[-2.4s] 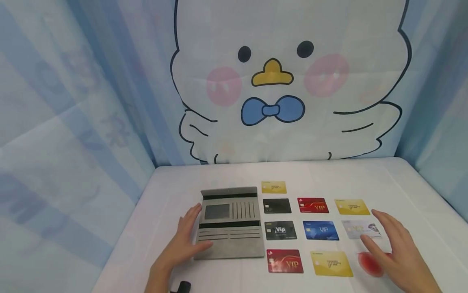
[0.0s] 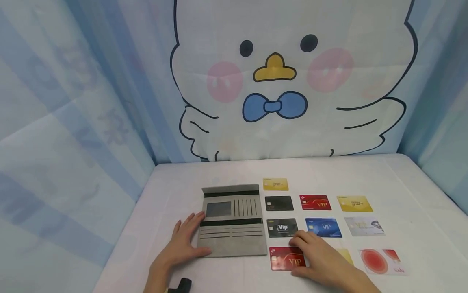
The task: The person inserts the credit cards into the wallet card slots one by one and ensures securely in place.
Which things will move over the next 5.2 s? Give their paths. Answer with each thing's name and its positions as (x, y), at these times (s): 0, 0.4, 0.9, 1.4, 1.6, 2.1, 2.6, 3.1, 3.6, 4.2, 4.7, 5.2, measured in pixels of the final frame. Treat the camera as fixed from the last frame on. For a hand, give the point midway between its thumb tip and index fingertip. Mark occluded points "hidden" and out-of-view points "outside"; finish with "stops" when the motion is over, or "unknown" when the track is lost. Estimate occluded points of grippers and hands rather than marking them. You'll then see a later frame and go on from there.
red VIP card: (287, 259) (288, 259) (288, 258) (288, 258) (288, 259) (286, 257) (279, 245) (265, 229) (250, 224) (232, 224) (220, 225) (215, 227)
right hand: (287, 258) (287, 258) (290, 258) (288, 256) (289, 254) (286, 248) (282, 237) (269, 222) (255, 217) (238, 217) (225, 217) (220, 220)

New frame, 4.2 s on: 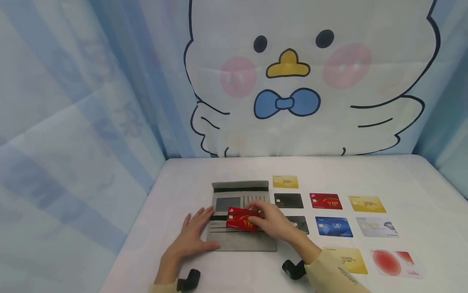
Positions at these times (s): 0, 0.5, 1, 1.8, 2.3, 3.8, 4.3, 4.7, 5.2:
red VIP card: (242, 220) (230, 220) (225, 222) (225, 223) (225, 223) (224, 229) stops
right hand: (247, 213) (235, 213) (229, 215) (229, 216) (228, 215) (227, 225) stops

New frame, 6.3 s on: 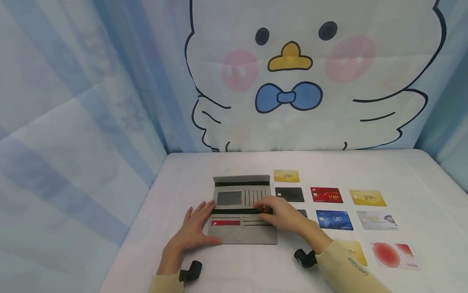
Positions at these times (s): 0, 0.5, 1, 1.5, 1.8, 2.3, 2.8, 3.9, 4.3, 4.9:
dark gray VIP card: (301, 214) (301, 214) (301, 214) (295, 218) (295, 218) (295, 218) (295, 217) (275, 204) (262, 202) (249, 203)
right hand: (256, 211) (275, 211) (287, 214) (294, 217) (294, 217) (294, 212) (295, 210) (279, 198) (267, 196) (252, 196)

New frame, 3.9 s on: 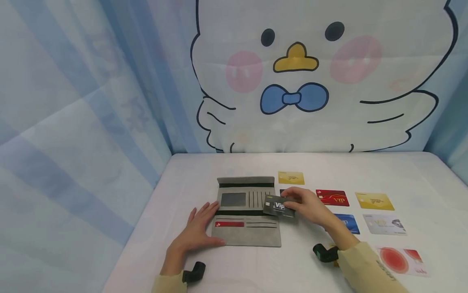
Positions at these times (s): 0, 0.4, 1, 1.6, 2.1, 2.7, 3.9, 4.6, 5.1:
dark gray VIP card: (279, 206) (266, 204) (253, 205) (237, 206) (229, 205) (226, 208) (227, 207) (227, 210) (226, 212)
right hand: (283, 200) (272, 198) (256, 198) (242, 199) (235, 200) (234, 203) (234, 201) (234, 205) (233, 207)

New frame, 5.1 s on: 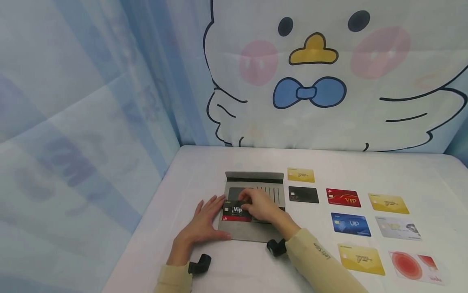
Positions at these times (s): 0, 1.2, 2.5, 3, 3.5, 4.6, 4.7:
dark gray VIP card: (237, 210) (237, 212) (230, 213) (228, 213) (226, 213) (236, 214) (236, 214)
right hand: (241, 203) (238, 209) (229, 211) (230, 209) (228, 211) (247, 212) (247, 212)

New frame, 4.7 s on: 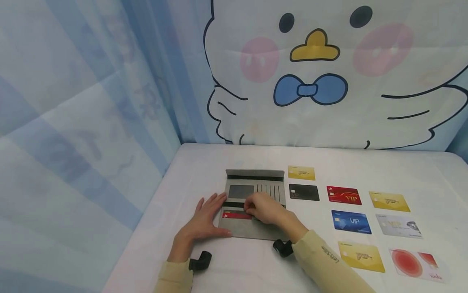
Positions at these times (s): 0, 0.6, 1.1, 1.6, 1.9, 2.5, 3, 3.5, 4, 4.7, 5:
right hand: (247, 210) (241, 210) (249, 199) (256, 196) (266, 195) (290, 191) (302, 189) (304, 190) (305, 191) (304, 190) (304, 188)

